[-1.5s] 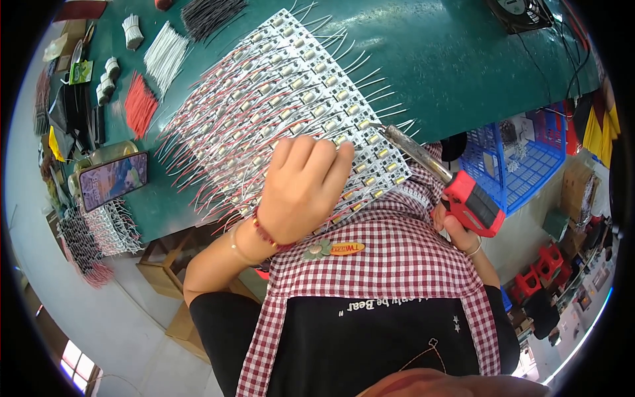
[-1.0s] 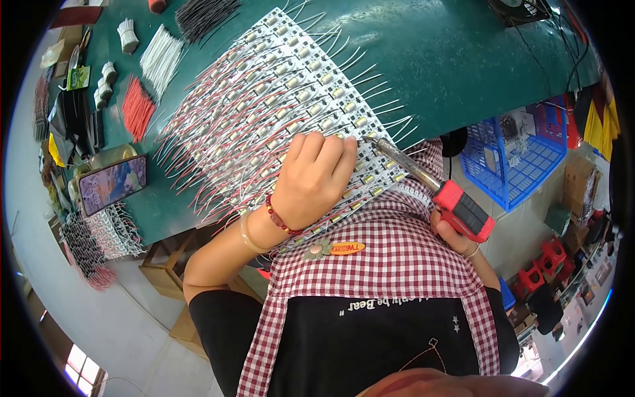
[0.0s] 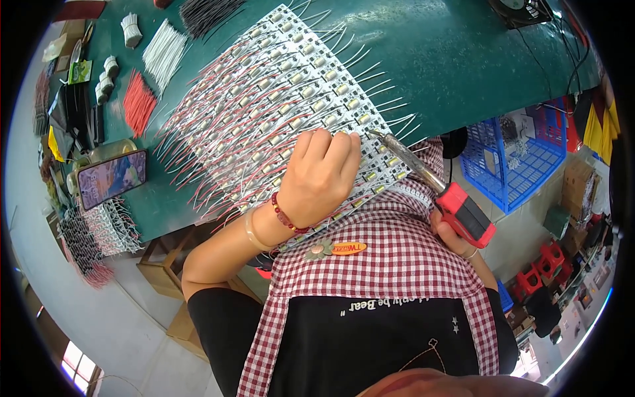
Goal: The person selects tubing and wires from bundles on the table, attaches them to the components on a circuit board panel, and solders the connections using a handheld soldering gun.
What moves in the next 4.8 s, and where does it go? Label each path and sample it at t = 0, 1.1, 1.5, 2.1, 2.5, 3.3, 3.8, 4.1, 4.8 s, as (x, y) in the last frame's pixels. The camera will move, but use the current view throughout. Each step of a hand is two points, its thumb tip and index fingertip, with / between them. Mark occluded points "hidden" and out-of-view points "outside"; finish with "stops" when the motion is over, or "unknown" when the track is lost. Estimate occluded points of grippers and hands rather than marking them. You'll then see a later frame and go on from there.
red soldering gun: (455, 204) (451, 206) (446, 208) (453, 210) (454, 213) (445, 218) (460, 212) (468, 209) (453, 222)
right hand: (431, 228)/(434, 222) (430, 231)/(431, 226) (428, 231)/(431, 223) (431, 233)/(432, 228) (433, 236)/(434, 233) (427, 238)/(432, 229) (431, 233)/(434, 229) (450, 231)/(440, 229) (432, 245)/(434, 239)

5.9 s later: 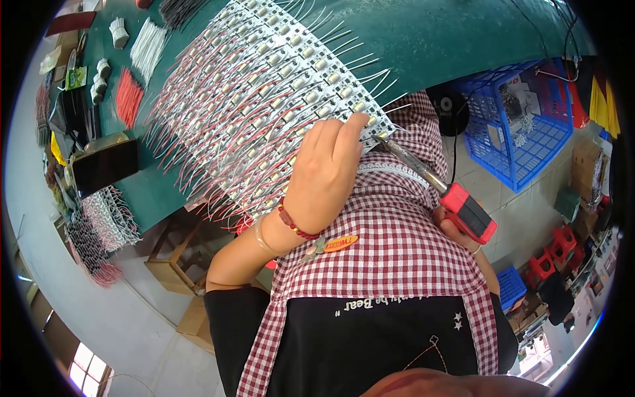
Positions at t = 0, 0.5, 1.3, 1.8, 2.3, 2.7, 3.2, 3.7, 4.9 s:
red soldering gun: (457, 202) (459, 203) (506, 170) (505, 34) outside outside outside outside outside
smartphone: (105, 167) (105, 167) (105, 167) (90, 178) (92, 188) (126, 189) (108, 213) stops
clear bottle with green lid: (101, 144) (101, 144) (101, 144) (101, 144) (101, 144) (101, 144) (85, 147) (76, 97) (39, 113)
left hand: (352, 142)/(366, 117) (353, 142)/(368, 117) (355, 141)/(368, 114) (131, 139)/(84, 172) (110, 160)/(83, 207) (137, 182)/(110, 181) (66, 138)/(51, 152) (66, 91)/(54, 96) (135, 78)/(132, 79)
right hand: (437, 225)/(442, 219) (438, 225)/(443, 221) (490, 198)/(478, 165) (506, 66)/(475, 46) (498, 21)/(463, 2) (503, 12)/outside (492, 8)/outside (504, 29)/(464, 11) (421, 3)/outside

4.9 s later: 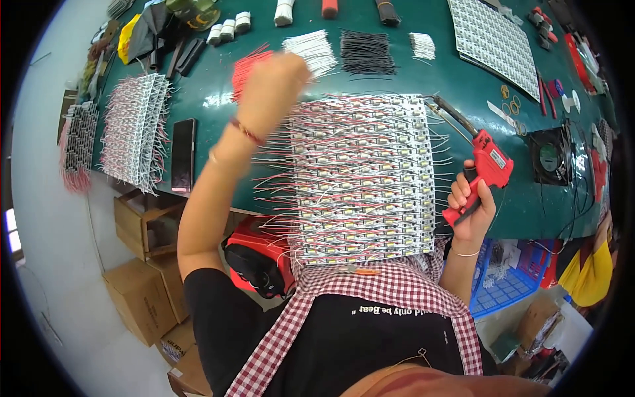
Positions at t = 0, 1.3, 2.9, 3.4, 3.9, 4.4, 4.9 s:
red soldering gun: (488, 156) (508, 141) (558, 312) (577, 319) hidden (554, 181) (523, 174)
bunch of short white wires: hidden (397, 106) (327, 51) (335, 62) (389, 111) (446, 178) (477, 210)
left hand: (306, 80)/(303, 77) (391, 101)/(399, 107) (332, 47)/(338, 56) (341, 61)/(351, 51) (331, 57)/(341, 57) (437, 180)/(440, 177) (467, 209)/(470, 203)
right hand: (484, 180)/(467, 160) (497, 164)/(479, 144) (579, 308)/(584, 291) unknown

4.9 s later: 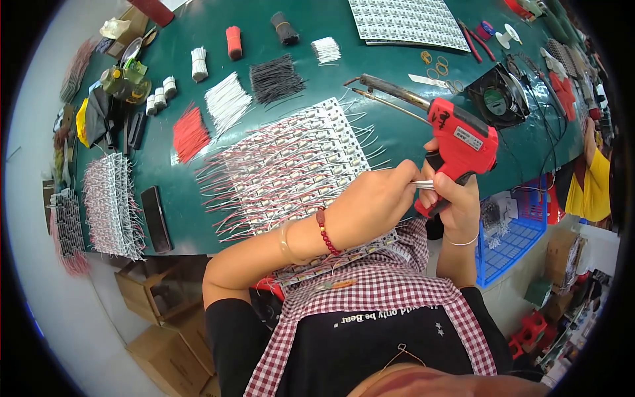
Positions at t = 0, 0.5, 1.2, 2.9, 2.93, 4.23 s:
red soldering gun: (454, 130) (441, 126) (400, 136) (413, 154) (414, 154) (419, 174)
bunch of short white wires: (422, 185) (305, 110) (317, 110) (318, 120) (318, 120) (325, 133)
left hand: (410, 187)/(411, 181) (299, 113)/(306, 109) (306, 123)/(320, 112) (313, 136)/(323, 124) (313, 136)/(323, 124) (319, 150)/(327, 136)
right hand: (438, 178)/(428, 142) (433, 156)/(424, 138) (390, 167)/(394, 160) (401, 187)/(401, 174) (401, 188)/(401, 175) (407, 204)/(407, 188)

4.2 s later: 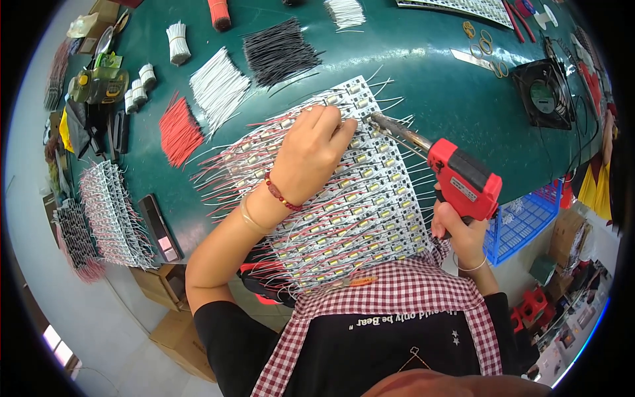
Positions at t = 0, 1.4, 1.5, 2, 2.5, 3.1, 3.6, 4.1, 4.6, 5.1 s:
red soldering gun: (453, 170) (458, 188) (458, 189) (452, 193) (449, 194) (469, 197) (454, 205) (451, 207) (451, 207) (464, 206)
bunch of short white wires: (346, 120) (354, 133) (354, 134) (355, 134) (356, 133) (356, 141) (357, 147) (360, 146) hidden hidden
left hand: (340, 141)/(349, 124) (345, 153)/(362, 137) (344, 153)/(361, 138) (342, 154)/(361, 139) (345, 152)/(360, 139) (334, 151)/(349, 137) (346, 164)/(363, 150) (350, 165)/(367, 149) (350, 163)/(366, 148) (348, 161)/(359, 148)
right hand: (440, 205)/(439, 184) (442, 223)/(441, 198) (440, 224)/(440, 200) (435, 228)/(436, 218) (429, 230)/(432, 221) (446, 230)/(449, 200) (437, 240)/(435, 235) (437, 235)/(435, 239) (432, 238)/(433, 220) (443, 239)/(444, 210)

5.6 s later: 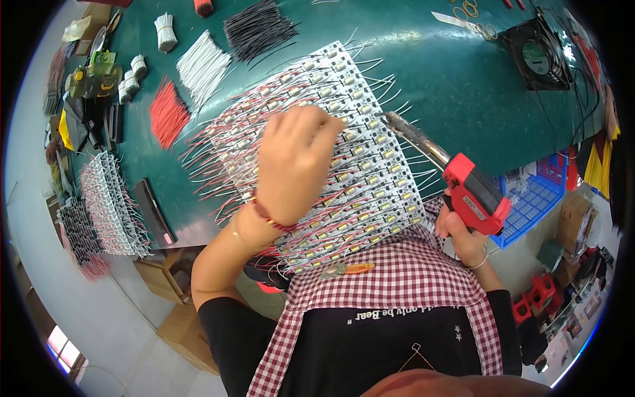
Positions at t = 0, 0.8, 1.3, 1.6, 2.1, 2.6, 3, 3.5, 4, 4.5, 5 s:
red soldering gun: (465, 183) (449, 191) (456, 194) (464, 199) (453, 206) (454, 207) (456, 207) (464, 208) (453, 217) (458, 218) (458, 223)
left hand: (321, 135)/(335, 124) (339, 143)/(357, 128) (336, 141)/(350, 130) (336, 146)/(351, 136) (347, 154)/(361, 142) (346, 154)/(362, 141) (348, 155)/(363, 141) (347, 159)/(363, 144) (354, 168)/(369, 154) (355, 169)/(370, 154) (358, 183)/(376, 166)
right hand: (444, 216)/(444, 185) (430, 225)/(429, 208) (431, 227)/(432, 211) (437, 231)/(435, 217) (430, 235)/(431, 225) (432, 236)/(434, 227) (432, 236)/(434, 227) (436, 239)/(436, 229) (432, 244)/(434, 239) (435, 246)/(435, 241) (436, 249)/(437, 244)

